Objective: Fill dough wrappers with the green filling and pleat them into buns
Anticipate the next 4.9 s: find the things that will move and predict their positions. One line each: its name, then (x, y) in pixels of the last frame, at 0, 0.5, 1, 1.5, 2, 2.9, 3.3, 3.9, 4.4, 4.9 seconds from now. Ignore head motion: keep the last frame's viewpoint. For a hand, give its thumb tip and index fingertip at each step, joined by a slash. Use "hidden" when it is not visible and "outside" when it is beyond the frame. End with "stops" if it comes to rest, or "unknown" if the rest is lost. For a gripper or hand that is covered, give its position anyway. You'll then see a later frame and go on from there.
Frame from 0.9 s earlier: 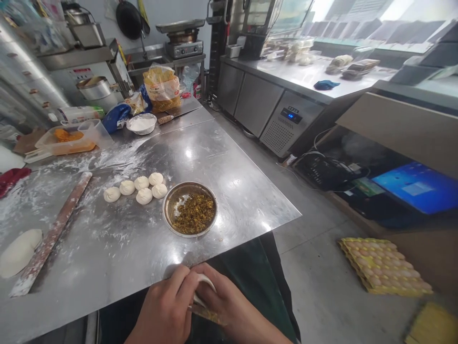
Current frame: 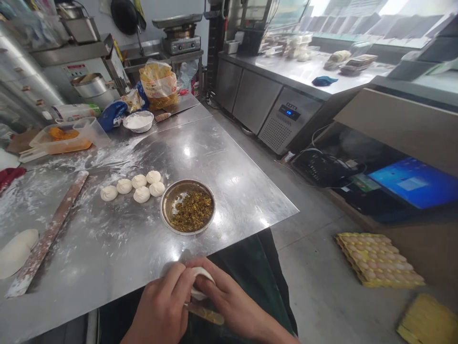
flat metal filling spatula: (204, 312) (206, 307) (208, 315) (206, 316) (207, 311) (205, 318) (198, 329) (189, 333) (195, 334) (192, 329)
left hand: (183, 288)/(198, 269) (182, 290)/(201, 267) (185, 290)/(204, 269) (184, 288)/(201, 269) (182, 290)/(201, 268) (181, 293)/(200, 272) (178, 298)/(196, 278) (179, 296)/(194, 282) (178, 302)/(199, 282) (189, 301)/(199, 286)
right hand: (199, 273)/(188, 273) (196, 282)/(188, 282) (203, 250)/(192, 279) (201, 250)/(188, 275) (201, 251)/(190, 280) (201, 248)/(187, 278) (195, 250)/(183, 276) (194, 252)/(184, 278) stops

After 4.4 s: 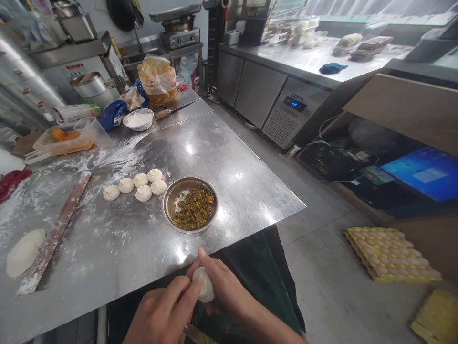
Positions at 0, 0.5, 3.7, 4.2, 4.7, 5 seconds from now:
white pleated dough bun: (203, 285) (202, 287) (131, 199) stops
flat metal filling spatula: (200, 335) (197, 330) (25, 258) (101, 228) (174, 200) (184, 198)
round white dough wrapper: (26, 251) (26, 251) (17, 244) (83, 247) (248, 255) (260, 228)
left hand: (182, 302)/(203, 282) (193, 300)/(203, 286) (20, 260)/(12, 265) unknown

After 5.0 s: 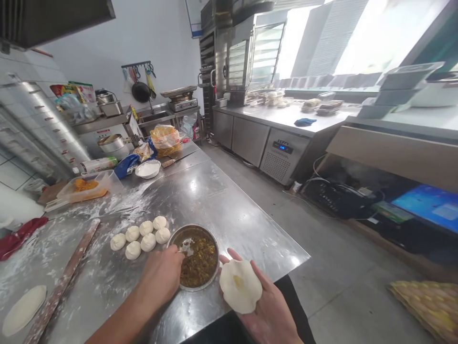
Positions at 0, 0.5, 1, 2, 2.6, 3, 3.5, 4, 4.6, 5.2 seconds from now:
flat metal filling spatula: (183, 249) (185, 262) (186, 261) (188, 257) (185, 248) (203, 259) (205, 257) (178, 250) (181, 269) (182, 253)
round white dough wrapper: (240, 286) (235, 283) (238, 283) (237, 282) (238, 265) (210, 256) (212, 257) (238, 265) (235, 271) (228, 262)
left hand: (179, 259)/(183, 265) (186, 260)/(190, 262) (187, 259)/(189, 259) (188, 255)/(194, 258) (180, 250)/(181, 249) (178, 279)/(200, 264) (175, 281)/(198, 264) (165, 255)/(170, 260) (183, 268)/(186, 270) (180, 254)/(182, 252)
right hand: (246, 258)/(229, 250) (240, 259)/(225, 254) (241, 260)/(228, 253) (242, 258)/(226, 252) (245, 245)/(232, 240) (222, 236)/(210, 230) (227, 237)/(210, 233) (244, 246)/(232, 239) (239, 255)/(232, 245) (234, 242)/(225, 238)

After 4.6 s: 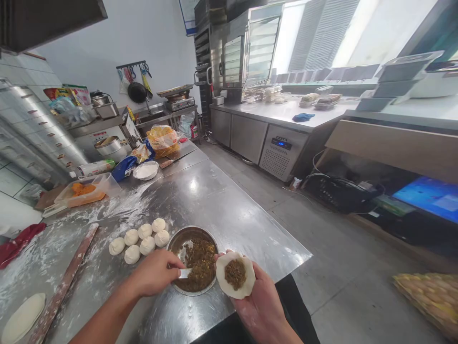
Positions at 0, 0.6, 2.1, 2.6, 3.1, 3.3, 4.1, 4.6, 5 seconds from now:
flat metal filling spatula: (181, 273) (182, 256) (197, 264) (189, 270) (205, 281) (187, 262) (183, 271) (186, 264) (204, 273)
round white dough wrapper: (235, 274) (228, 265) (210, 266) (216, 269) (216, 275) (231, 270) (248, 277) (226, 268) (216, 269)
left hand: (182, 272)/(185, 274) (179, 258)/(181, 255) (170, 291)/(192, 273) (172, 290)/(190, 275) (186, 283)/(192, 286) (174, 272)/(181, 268) (182, 267)/(188, 270) (177, 262)/(186, 256) (178, 294)/(202, 277)
right hand: (239, 257)/(232, 247) (233, 244)/(224, 240) (226, 243)/(208, 239) (229, 243)/(211, 241) (231, 247)/(214, 245) (239, 249)/(227, 241) (252, 258)/(241, 252) (232, 246)/(223, 245) (226, 245)/(213, 244)

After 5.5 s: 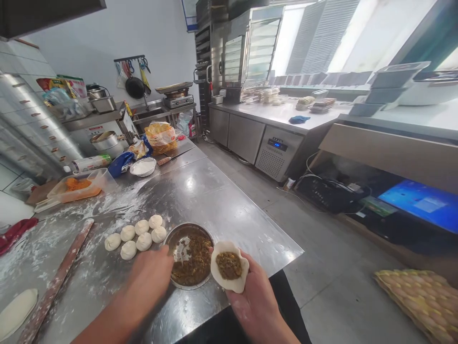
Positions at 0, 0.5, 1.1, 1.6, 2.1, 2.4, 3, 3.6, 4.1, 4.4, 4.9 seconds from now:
flat metal filling spatula: (177, 252) (178, 268) (185, 256) (181, 285) (176, 322) outside outside outside outside outside outside
round white dough wrapper: (229, 267) (237, 269) (220, 263) (213, 269) (210, 340) outside outside outside outside outside outside
left hand: (160, 264)/(166, 269) (174, 264)/(180, 268) (178, 260)/(186, 253) unknown
right hand: (231, 249)/(224, 244) (239, 250)/(233, 250) (229, 243)/(220, 243) (227, 245)/(212, 245) (214, 297)/(199, 300) (206, 334)/(194, 340) outside outside outside outside outside

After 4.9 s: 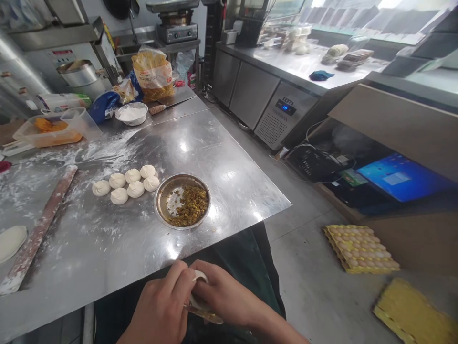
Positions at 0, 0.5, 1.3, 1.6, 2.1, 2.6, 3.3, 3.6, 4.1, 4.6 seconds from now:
flat metal filling spatula: (205, 314) (192, 300) (202, 308) (207, 317) (199, 304) (202, 299) (201, 306) (198, 303) (204, 303) (202, 314)
round white dough wrapper: (198, 290) (200, 278) (197, 282) (198, 282) (197, 274) (196, 275) (194, 271) (193, 270) (197, 274) (198, 276)
left hand: (179, 292)/(196, 275) (180, 276)/(191, 263) (178, 286)/(194, 268) (177, 290)/(197, 269) (176, 281)/(192, 261) (178, 283)/(196, 260) (179, 282)/(195, 263) (176, 281)/(193, 260) (180, 282)/(198, 259) (180, 281)/(197, 260)
right hand: (192, 286)/(190, 289) (195, 270)/(185, 266) (189, 276)/(186, 280) (189, 282)/(185, 284) (194, 264)/(182, 264) (190, 277)/(185, 276) (188, 267)/(180, 272) (191, 262)/(183, 270) (198, 239)/(186, 271) (198, 241)/(186, 269)

